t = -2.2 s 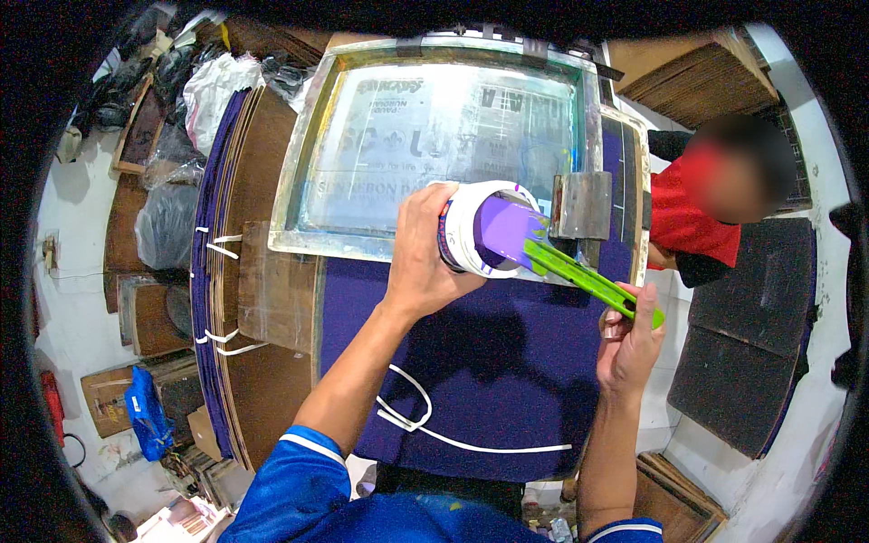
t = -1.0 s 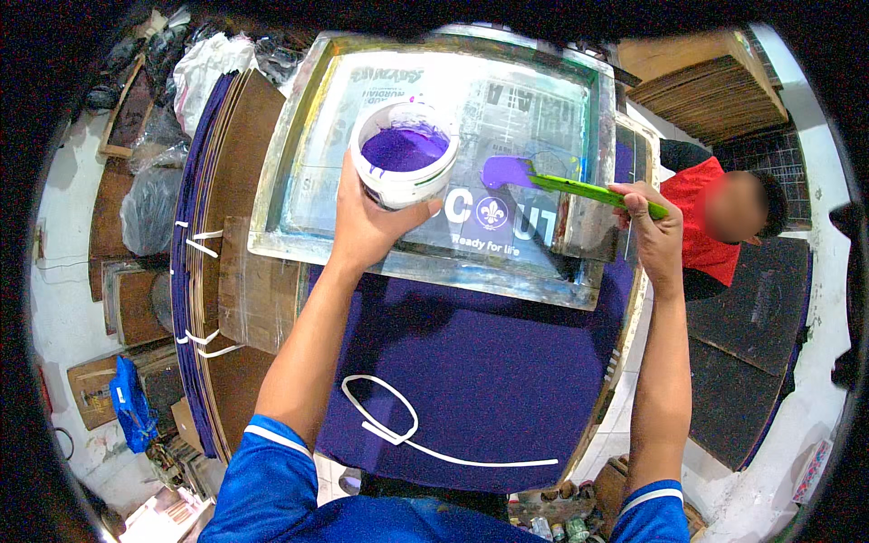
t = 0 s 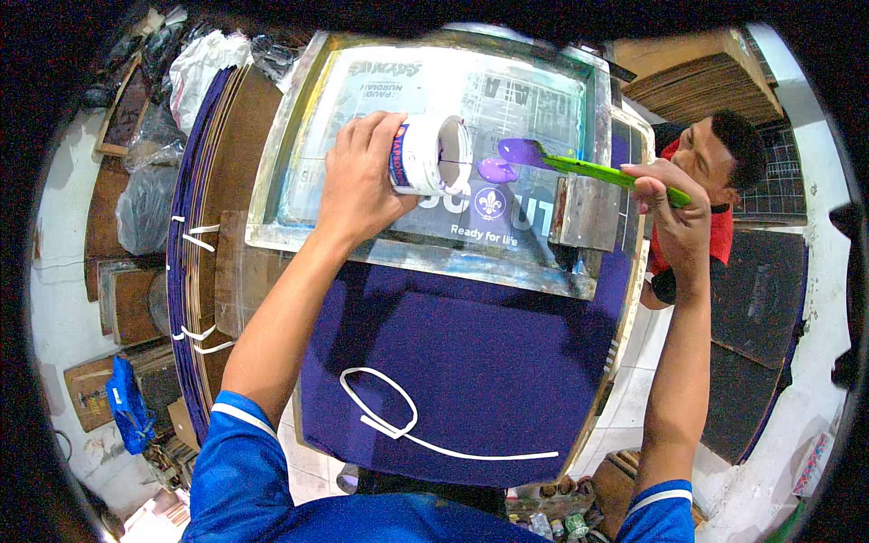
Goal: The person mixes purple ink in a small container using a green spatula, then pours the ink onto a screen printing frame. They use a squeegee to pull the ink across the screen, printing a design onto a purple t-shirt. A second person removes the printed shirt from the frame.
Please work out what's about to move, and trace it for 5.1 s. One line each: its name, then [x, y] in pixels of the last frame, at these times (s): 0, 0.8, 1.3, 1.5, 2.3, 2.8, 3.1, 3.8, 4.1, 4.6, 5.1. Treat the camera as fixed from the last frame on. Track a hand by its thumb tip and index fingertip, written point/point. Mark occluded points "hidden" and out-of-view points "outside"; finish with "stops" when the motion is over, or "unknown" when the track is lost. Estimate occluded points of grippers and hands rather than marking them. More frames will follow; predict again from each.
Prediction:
white tub of purple ink: [430, 155] [608, 244] [660, 358] [629, 316] [507, 264] hidden hidden hidden hidden hidden hidden
green spatula: [592, 170] [654, 310] [673, 393] [627, 338] [496, 280] hidden hidden hidden hidden hidden hidden
metal-handled squeegee: [587, 213] [587, 213] [587, 213] [587, 213] [587, 213] [587, 213] [623, 216] [587, 171] [558, 153] [548, 150] [538, 206]
screen printing frame: [437, 152] [437, 152] [546, 161] [476, 143] [244, 105] [519, 163] [552, 157] [478, 161] [476, 162] [473, 168] [473, 170]
left hand: [412, 187]/[405, 114] [607, 309]/[584, 200] [486, 222]/[465, 181] [410, 185]/[386, 158] [206, 249]/[192, 231] [463, 198]/[437, 168] [460, 211]/[438, 178] [304, 237]/[310, 240] [307, 240]/[317, 245] stops
right hand: [640, 176]/[625, 173] [594, 322]/[628, 263] [620, 371]/[644, 354] [603, 327]/[636, 314] [509, 284]/[526, 254] [649, 254]/[653, 243] [620, 228]/[655, 197] [599, 185]/[606, 165] [571, 165]/[571, 147] [564, 164]/[558, 143] [562, 225]/[550, 199]

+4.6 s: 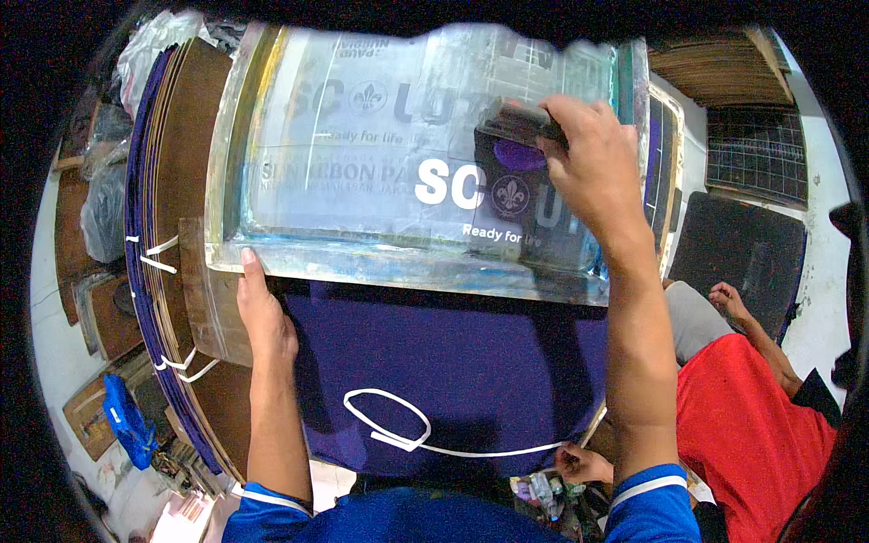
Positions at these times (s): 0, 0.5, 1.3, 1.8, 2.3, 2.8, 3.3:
metal-handled squeegee: [530, 125] [513, 201] [509, 245] [528, 231] [534, 145] [514, 254] hidden
left hand: [244, 250]/[261, 243] [245, 249]/[260, 242] [235, 264]/[250, 248] [237, 268]/[253, 246] stops
right hand: [550, 140]/[544, 113] [544, 221]/[530, 190] [541, 269]/[539, 233] [556, 254]/[553, 227] [556, 173]/[558, 142] [547, 289]/[550, 245] unknown

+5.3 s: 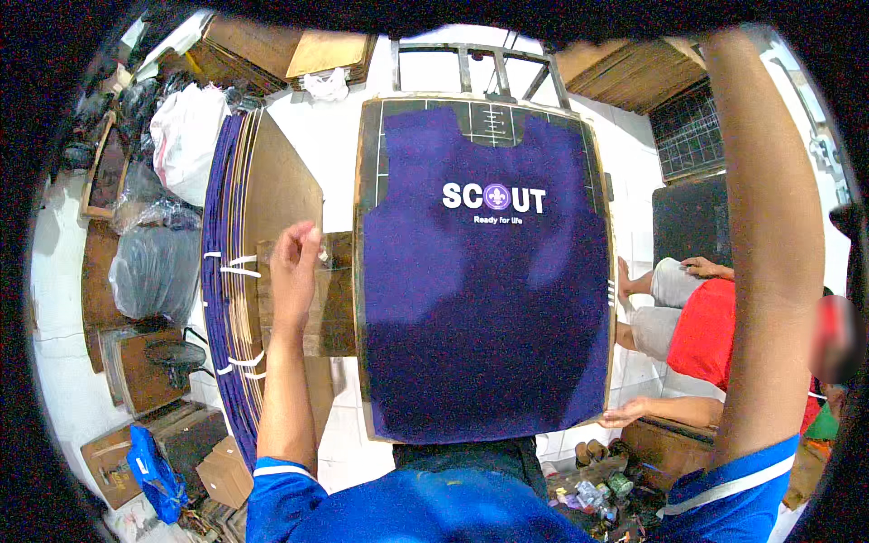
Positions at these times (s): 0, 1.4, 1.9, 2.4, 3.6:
left hand: [315, 234]/[315, 229] [299, 258]/[308, 264] [310, 265]/[319, 274] [307, 262]/[312, 272] [338, 254]/[338, 258]
right hand: outside [435, 244]/[425, 232] [570, 293]/[572, 296] [540, 314]/[531, 319] [483, 371]/[501, 347]

